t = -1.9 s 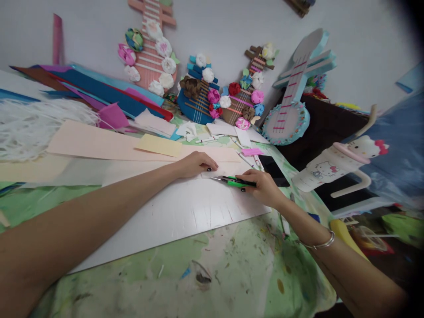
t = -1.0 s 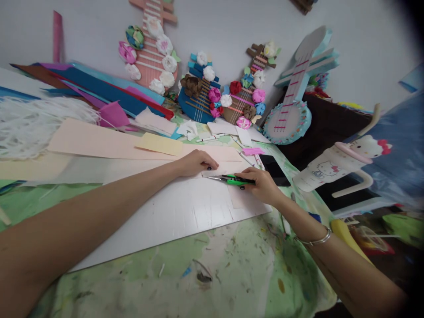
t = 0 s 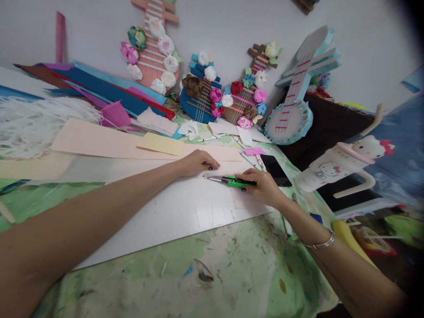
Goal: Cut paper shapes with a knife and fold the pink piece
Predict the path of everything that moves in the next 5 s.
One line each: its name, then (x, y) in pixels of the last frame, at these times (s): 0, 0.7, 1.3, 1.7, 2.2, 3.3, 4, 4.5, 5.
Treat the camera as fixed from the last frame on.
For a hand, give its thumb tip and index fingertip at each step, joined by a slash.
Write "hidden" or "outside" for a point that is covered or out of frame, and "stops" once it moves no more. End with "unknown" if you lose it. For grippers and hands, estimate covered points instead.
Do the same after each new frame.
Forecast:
green utility knife: (236, 181) (246, 181) (258, 182) (262, 181) (261, 182) (271, 184) (292, 183) (284, 182) (283, 183)
left hand: (210, 166)/(219, 170) (209, 164)/(218, 165) (198, 150)/(199, 145) (209, 157)/(206, 150) (212, 151)/(210, 148) (147, 109)/(142, 105) (148, 140)/(142, 132) (114, 130)/(107, 127) (109, 108)/(102, 103)
right hand: (246, 187)/(232, 177) (252, 188)/(243, 177) (257, 177)/(254, 169) (260, 178)/(258, 167) (259, 179)/(257, 167) (276, 169)/(265, 168) (300, 165)/(294, 170) (286, 175)/(288, 169) (283, 177)/(284, 170)

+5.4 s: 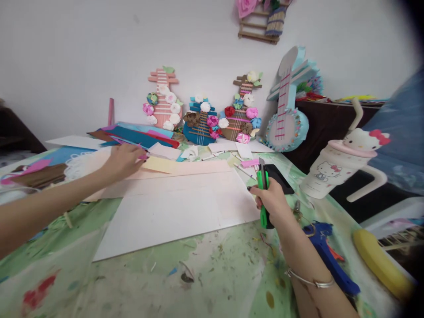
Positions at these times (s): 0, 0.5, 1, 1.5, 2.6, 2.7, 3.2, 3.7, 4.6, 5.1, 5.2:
green utility knife: (264, 196) (248, 188) (252, 195) (255, 193) (256, 195) (258, 194) (260, 195) (260, 203) (259, 200) (257, 191) (261, 191)
yellow paper piece: (160, 165) (160, 165) (160, 165) (160, 165) (160, 165) (160, 165) (160, 165) (160, 165) (168, 169) stops
pale pink paper piece: (233, 204) (229, 202) (229, 204) (231, 191) (234, 181) (234, 180) (233, 183) (226, 190) (231, 200) stops
left hand: (142, 159)/(145, 156) (191, 210)/(202, 205) (205, 214)/(216, 211) (212, 199)/(217, 199) (220, 186)/(226, 181) (215, 188)/(223, 187) (211, 238)/(221, 206) (204, 242)/(219, 212) (173, 168)/(171, 166) (161, 164)/(156, 164) (162, 164)/(157, 163)
right hand: (248, 188)/(258, 184) (241, 204)/(251, 197) (243, 199)/(246, 201) (242, 198)/(245, 191) (247, 181)/(242, 172) (247, 180)/(244, 174) (248, 182)/(245, 176) (242, 194)/(240, 189) (245, 196)/(249, 189) (249, 185)/(252, 180) (252, 183)/(252, 180)

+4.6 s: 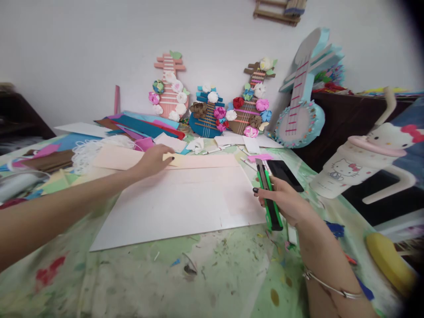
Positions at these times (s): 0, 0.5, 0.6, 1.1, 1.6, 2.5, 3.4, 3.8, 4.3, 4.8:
green utility knife: (268, 196) (267, 187) (272, 187) (267, 190) (266, 189) (264, 195) (261, 200) stops
yellow paper piece: (174, 160) (171, 162) (173, 161) (172, 156) (202, 158) (234, 183) (232, 189) stops
left hand: (179, 159)/(177, 157) (167, 155)/(162, 154) (167, 155)/(163, 154) (168, 150)/(161, 156) (193, 154)/(191, 155) (246, 205)/(243, 205) (227, 226)/(230, 203) (225, 226)/(228, 199) (224, 224)/(229, 204) (224, 225)/(230, 205)
right hand: (254, 191)/(258, 184) (259, 180)/(262, 175) (262, 178)/(262, 175) (261, 186)/(255, 177) (259, 183)/(257, 174) (250, 196)/(253, 190) (253, 199)/(258, 203) stops

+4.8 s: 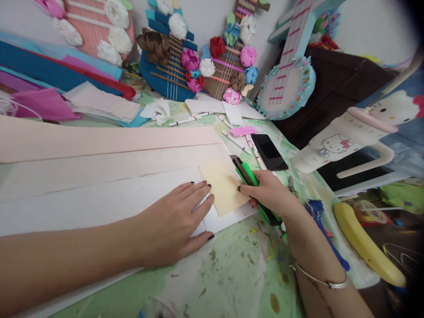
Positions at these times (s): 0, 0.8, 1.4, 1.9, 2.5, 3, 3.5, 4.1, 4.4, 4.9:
green utility knife: (253, 187) (253, 187) (257, 188) (269, 176) (255, 183) (258, 182) (319, 132) (267, 168) (263, 169) (262, 170)
left hand: (210, 231)/(215, 200) (210, 231)/(214, 200) (210, 229)/(220, 197) (228, 208)/(223, 191) (224, 209)/(226, 186) (224, 208)/(225, 188) (224, 208)/(233, 179) (224, 209)/(231, 174) stops
right hand: (242, 190)/(249, 192) (241, 190)/(248, 193) (245, 191)/(248, 193) (256, 182)/(255, 175) (245, 191)/(246, 183) (248, 186)/(247, 174) (315, 140)/(284, 148) (246, 159)/(241, 155) (243, 161)/(238, 155) (242, 162)/(236, 155)

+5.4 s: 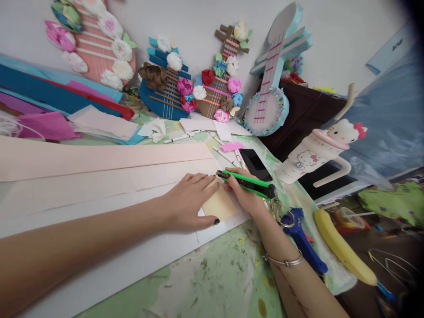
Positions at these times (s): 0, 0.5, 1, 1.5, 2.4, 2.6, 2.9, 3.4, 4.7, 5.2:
green utility knife: (246, 182) (248, 183) (248, 184) (248, 184) (249, 186) (249, 186) (251, 186) (251, 186) (254, 187) (255, 187)
right hand: (229, 176)/(224, 170) (231, 176)/(225, 171) (231, 177)/(226, 172) (230, 178)/(226, 173) (231, 180)/(227, 175) (231, 180)/(227, 175) (232, 180)/(228, 175) (232, 181)/(228, 175) (234, 182)/(229, 177) (235, 182)/(230, 178)

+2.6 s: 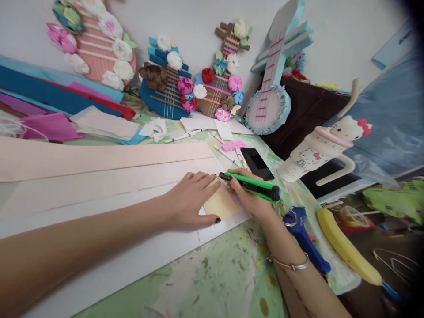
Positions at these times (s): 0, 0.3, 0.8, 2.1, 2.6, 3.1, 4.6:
green utility knife: (250, 185) (252, 184) (252, 185) (255, 186) (256, 185) stops
right hand: (232, 178)/(228, 174) (233, 179)/(229, 174) (233, 180)/(229, 174) (235, 181)/(230, 176) (236, 181)/(231, 177) (237, 181)/(231, 178) (238, 182)/(233, 183)

